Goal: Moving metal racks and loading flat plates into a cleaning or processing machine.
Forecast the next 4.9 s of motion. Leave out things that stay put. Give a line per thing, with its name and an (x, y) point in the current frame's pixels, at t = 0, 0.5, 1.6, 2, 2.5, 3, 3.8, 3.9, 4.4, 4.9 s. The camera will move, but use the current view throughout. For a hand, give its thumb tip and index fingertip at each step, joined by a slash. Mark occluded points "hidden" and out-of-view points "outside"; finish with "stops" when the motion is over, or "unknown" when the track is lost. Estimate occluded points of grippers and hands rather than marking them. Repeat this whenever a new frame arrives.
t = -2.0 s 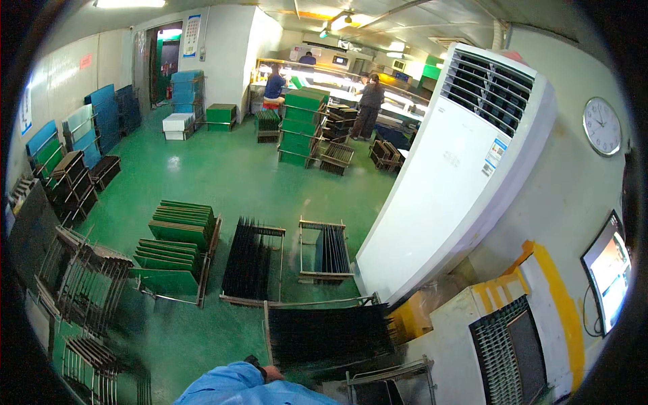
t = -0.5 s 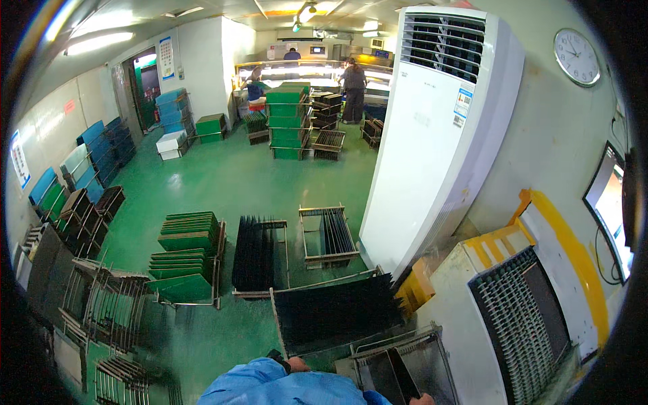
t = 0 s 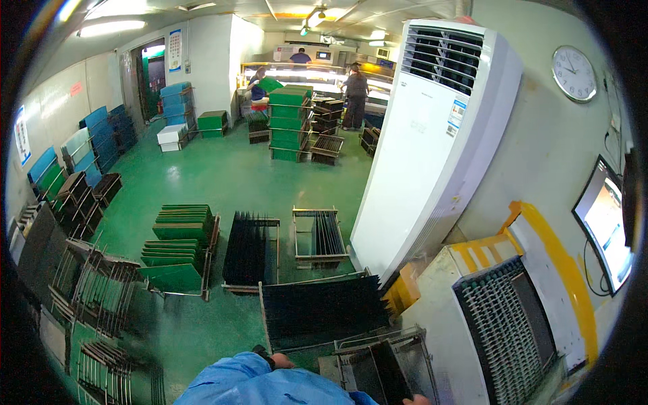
black copper-edged plate: (391, 374) (496, 362) (517, 340) (522, 336) (522, 331) stops
left hand: (294, 367)/(287, 368) (297, 370)/(290, 369) (281, 367)/(277, 366) (280, 368)/(276, 368) (289, 369)/(284, 368) (291, 369)/(286, 369) (311, 359)/(307, 363) (328, 356)/(325, 361) (388, 382)/(400, 370) outside/(374, 398)
right hand: (406, 400)/(412, 399) outside/(501, 402) (493, 366)/(484, 363) (485, 351)/(495, 345) (492, 348)/(504, 340) outside (373, 389)/(379, 389) (372, 384)/(376, 384) (365, 373)/(368, 365) (351, 378)/(354, 370)

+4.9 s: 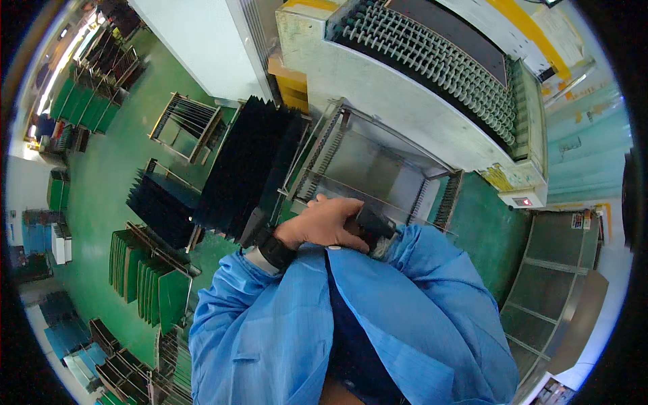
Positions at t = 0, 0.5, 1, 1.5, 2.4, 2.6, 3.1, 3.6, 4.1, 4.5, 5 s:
black copper-edged plate: hidden (377, 201) (377, 201) (335, 205) (335, 200) (351, 172) (466, 64) (463, 44) outside stops
left hand: (360, 246)/(365, 221) (364, 257)/(370, 237) (367, 243)/(366, 214) (285, 233)/(278, 230) (257, 205)/(246, 196) (263, 200)/(254, 198) (294, 231)/(289, 230) (291, 237)/(286, 235) (298, 228)/(293, 226) (293, 205)/(288, 201) (299, 175)/(295, 159)
right hand: (320, 228)/(314, 217) (324, 238)/(317, 225) (326, 228)/(319, 215) (401, 217)/(400, 200) (412, 203)/(416, 198) (432, 194)/(441, 191) (488, 143)/(487, 139) (462, 79)/(460, 80) (442, 95)/(431, 102) (411, 220)/(410, 229) (415, 255)/(401, 272)

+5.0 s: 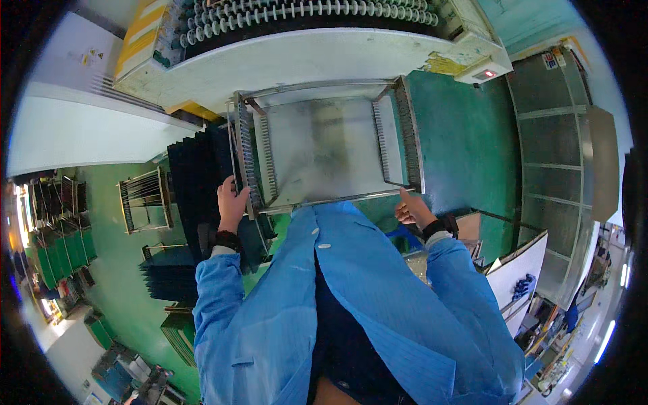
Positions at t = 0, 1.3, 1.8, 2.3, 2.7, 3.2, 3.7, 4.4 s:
slotted metal rack: (326, 147) (309, 143) (306, 161) (308, 164) (305, 166) (305, 160) (316, 151) (289, 185)
left hand: (247, 190)/(234, 178) (304, 206)/(300, 214) (323, 222)/(325, 227) (312, 215)/(314, 225) (265, 207)/(248, 208) (267, 199)/(248, 201) (258, 181)/(258, 188) (264, 229)/(267, 228)
right hand: (402, 189)/(399, 210) (289, 98)/(294, 90) (280, 104)/(281, 102) (280, 103)/(282, 103) (278, 106)/(284, 102) (300, 101)/(298, 99) (419, 121)/(415, 110) unknown

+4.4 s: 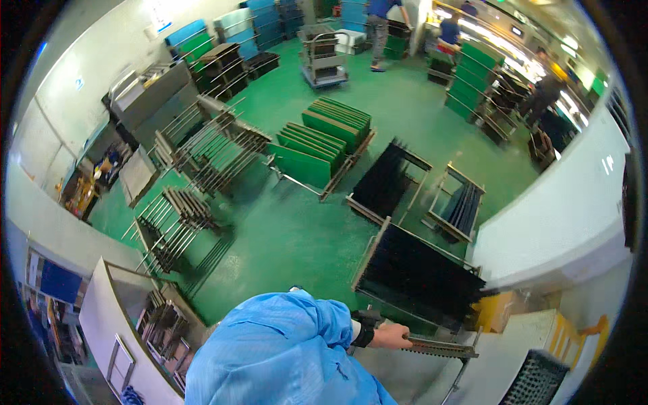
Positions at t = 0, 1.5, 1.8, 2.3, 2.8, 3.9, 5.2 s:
slotted metal rack: (415, 377) (234, 170) (215, 164) (173, 190) (140, 207) (143, 206) (160, 217)
left hand: (408, 344)/(402, 341) (173, 196)/(177, 198) (166, 187)/(170, 189) (135, 225)/(138, 225) (110, 235)/(112, 235) (124, 221)/(126, 223) (149, 242)/(149, 246)

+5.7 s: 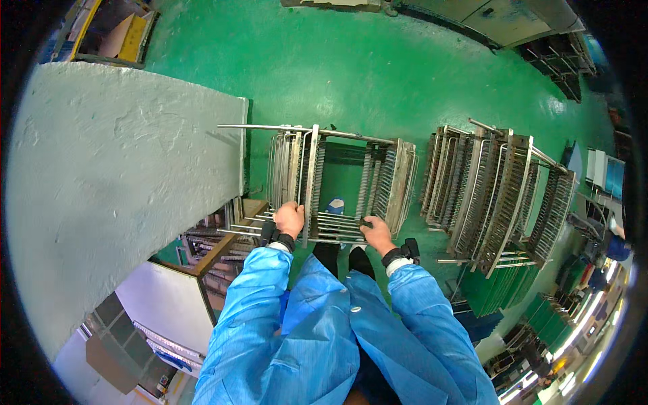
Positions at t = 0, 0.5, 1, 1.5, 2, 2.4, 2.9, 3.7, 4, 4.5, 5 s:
left hand: (302, 207)/(296, 211) (285, 204)/(278, 210) (288, 205)/(282, 209) (285, 211)/(277, 206) (292, 228)/(286, 225) (329, 259)/(323, 257) (414, 284)/(410, 281) (454, 300)/(452, 297) (461, 307)/(459, 304) (458, 325)/(457, 322) (461, 330)/(460, 325)
right hand: (362, 226)/(366, 218) (368, 227)/(377, 212) (373, 224)/(380, 211) (358, 258)/(359, 253) (367, 297)/(366, 297) (384, 317)/(382, 313) (376, 342)/(373, 341) (414, 347)/(411, 344) (408, 353)/(405, 349) (395, 359)/(393, 358) (411, 363)/(409, 361)

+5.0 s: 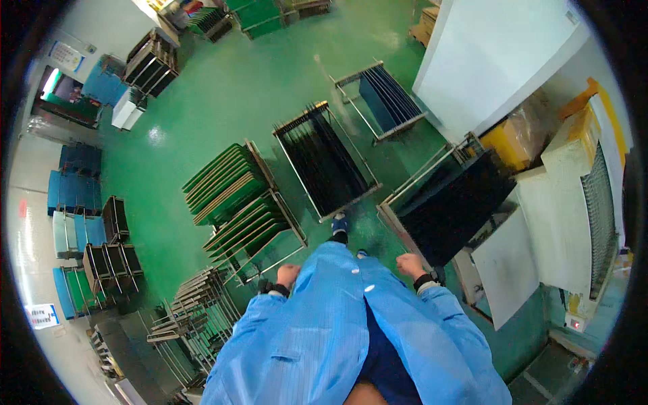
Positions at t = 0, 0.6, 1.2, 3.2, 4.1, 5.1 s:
left hand: (298, 268)/(296, 271) (292, 219)/(291, 222) (306, 238)/(304, 241) (329, 74)/(330, 78) (352, 76)/(351, 80) (358, 65)/(354, 71)
right hand: (398, 261)/(398, 263) (391, 253)/(391, 254) (407, 273)/(408, 277) (437, 119)/(436, 122) (443, 120)/(444, 125) (423, 109)/(421, 120)

